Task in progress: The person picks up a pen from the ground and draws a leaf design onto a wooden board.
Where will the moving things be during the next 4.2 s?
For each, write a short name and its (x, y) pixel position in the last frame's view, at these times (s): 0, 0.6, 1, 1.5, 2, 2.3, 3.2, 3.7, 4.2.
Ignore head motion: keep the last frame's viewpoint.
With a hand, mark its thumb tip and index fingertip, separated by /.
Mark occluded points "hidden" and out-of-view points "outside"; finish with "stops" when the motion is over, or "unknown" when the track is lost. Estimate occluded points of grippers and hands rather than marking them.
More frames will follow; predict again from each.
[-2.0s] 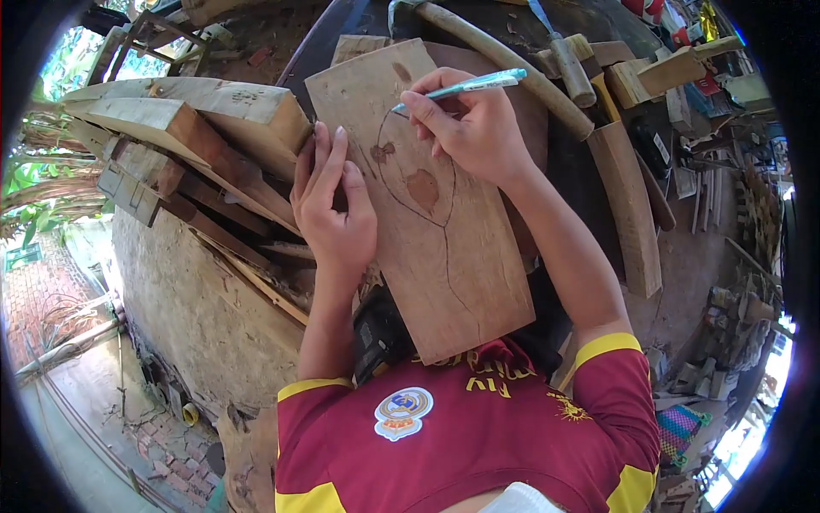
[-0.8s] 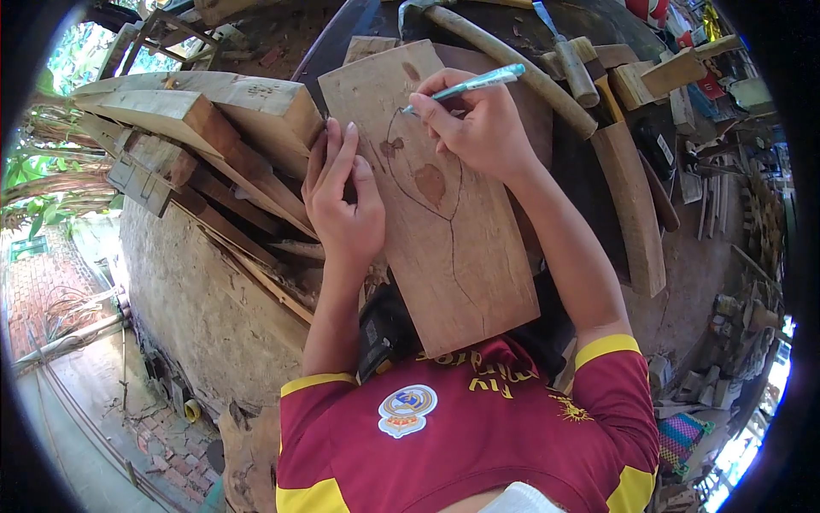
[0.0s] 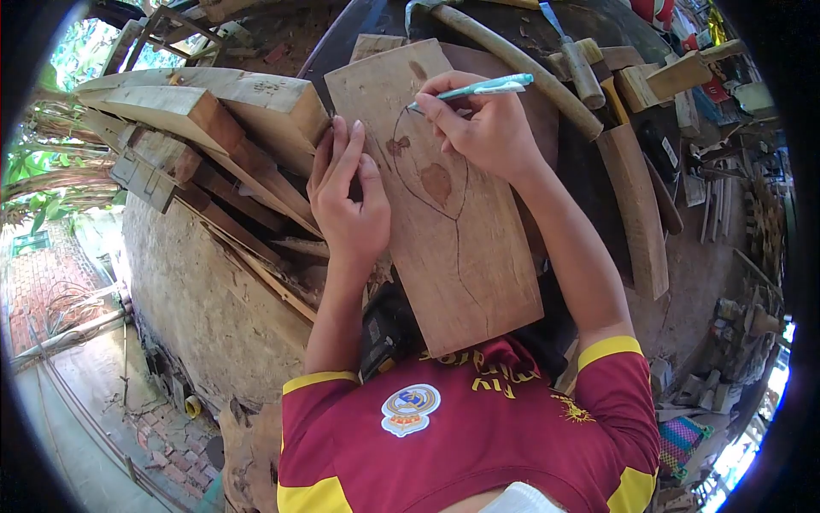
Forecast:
turquoise pen: (470, 90) (476, 87) (487, 137) (491, 105) (484, 104) (488, 106) (493, 109) (494, 111) (497, 115)
right hand: (422, 103)/(424, 103) (425, 103)/(424, 103) (438, 137)/(438, 133) (442, 117)/(439, 114) (437, 116)/(438, 114) (439, 118)/(441, 115) (441, 127)/(442, 121) (443, 131)/(444, 126) (446, 136)/(445, 132)

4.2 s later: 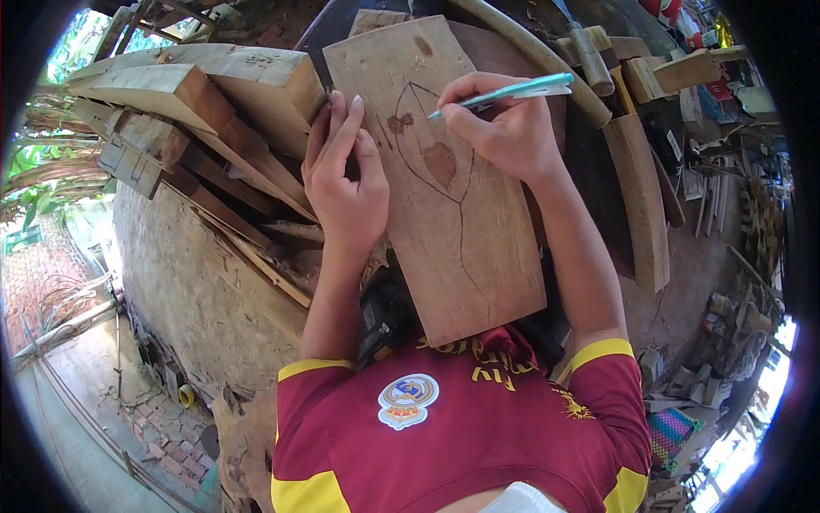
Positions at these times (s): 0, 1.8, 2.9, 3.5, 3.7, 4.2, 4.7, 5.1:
turquoise pen: (501, 94) (521, 145) (526, 145) (526, 140) (528, 136) (518, 112) (515, 112) (516, 118)
right hand: (447, 114)/(447, 109) (463, 178)/(473, 178) (467, 167)/(470, 166) (464, 156)/(470, 158) (470, 148)/(473, 152) (461, 119)/(460, 124) (458, 128)/(460, 131) (459, 138)/(464, 140)

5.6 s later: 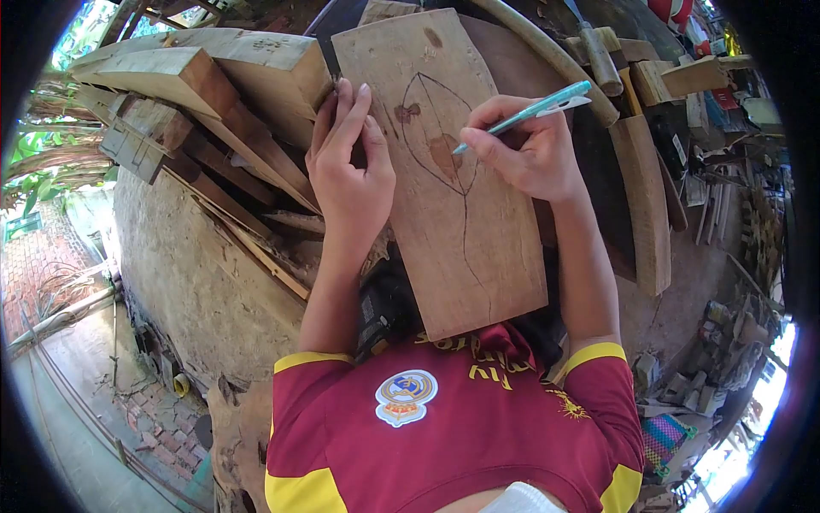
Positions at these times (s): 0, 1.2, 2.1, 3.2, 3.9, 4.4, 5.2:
turquoise pen: (521, 117) (517, 108) (540, 183) (529, 180) (531, 186) (533, 175) (532, 190)
right hand: (465, 139)/(471, 137) (459, 115)/(461, 118) (486, 177)/(479, 169) (472, 183)/(478, 180) (473, 181)/(480, 178) (473, 171)/(479, 169) (471, 183)/(480, 181)

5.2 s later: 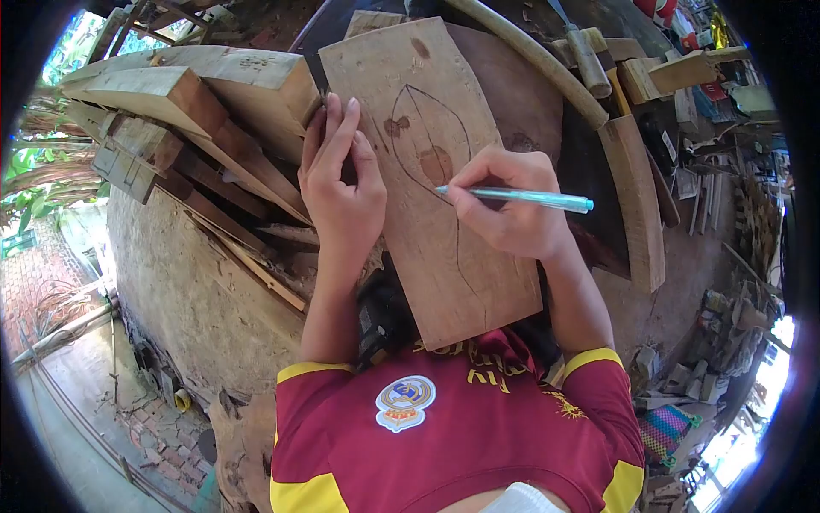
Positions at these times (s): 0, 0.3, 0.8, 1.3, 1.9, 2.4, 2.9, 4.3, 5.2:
turquoise pen: (515, 195) (511, 198) (512, 192) (512, 188) (538, 159) (506, 199) (505, 203) (533, 162) (499, 196)
right hand: (456, 191)/(465, 188) (454, 197)/(462, 194) (455, 183)/(459, 183) (455, 176)/(461, 175) (481, 143)/(478, 146) (449, 190)/(457, 189) (449, 189)/(456, 188) (481, 138)/(481, 132) (448, 187)/(446, 182)

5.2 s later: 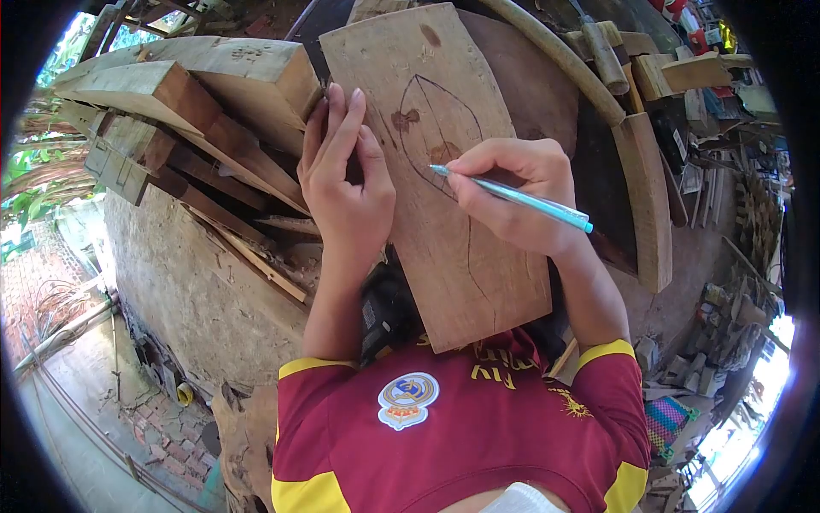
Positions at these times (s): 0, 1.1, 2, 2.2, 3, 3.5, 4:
turquoise pen: (511, 195) (522, 171) (519, 192) (523, 200) (533, 196) (535, 182) (539, 175)
left hand: (361, 131)/(361, 95) (364, 130)/(362, 95) (390, 142)/(382, 97) (392, 144)/(384, 99) stops
right hand: (458, 184)/(455, 179) (465, 149)/(463, 146) (463, 176)/(470, 178) (466, 182)/(474, 182) (479, 171)/(481, 172) (480, 156)/(481, 159) (482, 149)/(484, 153)

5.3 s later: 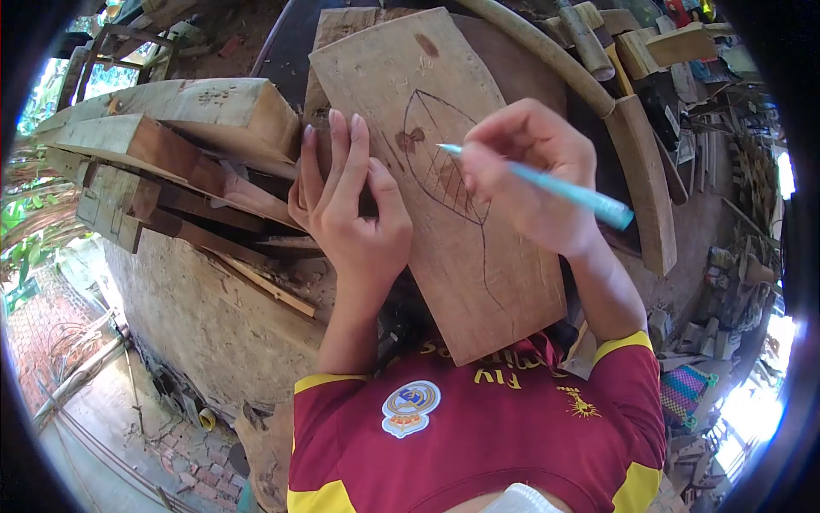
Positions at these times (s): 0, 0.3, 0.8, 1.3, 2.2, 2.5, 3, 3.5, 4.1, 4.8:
turquoise pen: (534, 180) (518, 211) (522, 218) (525, 208) (538, 183) (538, 178) (519, 205) (515, 211) (522, 199) (530, 189)
right hand: (470, 151)/(473, 148) (464, 194)/(470, 192) (470, 196)/(475, 190) (474, 181)/(477, 179) (483, 156)/(482, 155) (482, 152)/(483, 153) (461, 188)/(468, 188) (461, 191)/(467, 189) (468, 174)/(477, 175) (476, 156)/(486, 164)

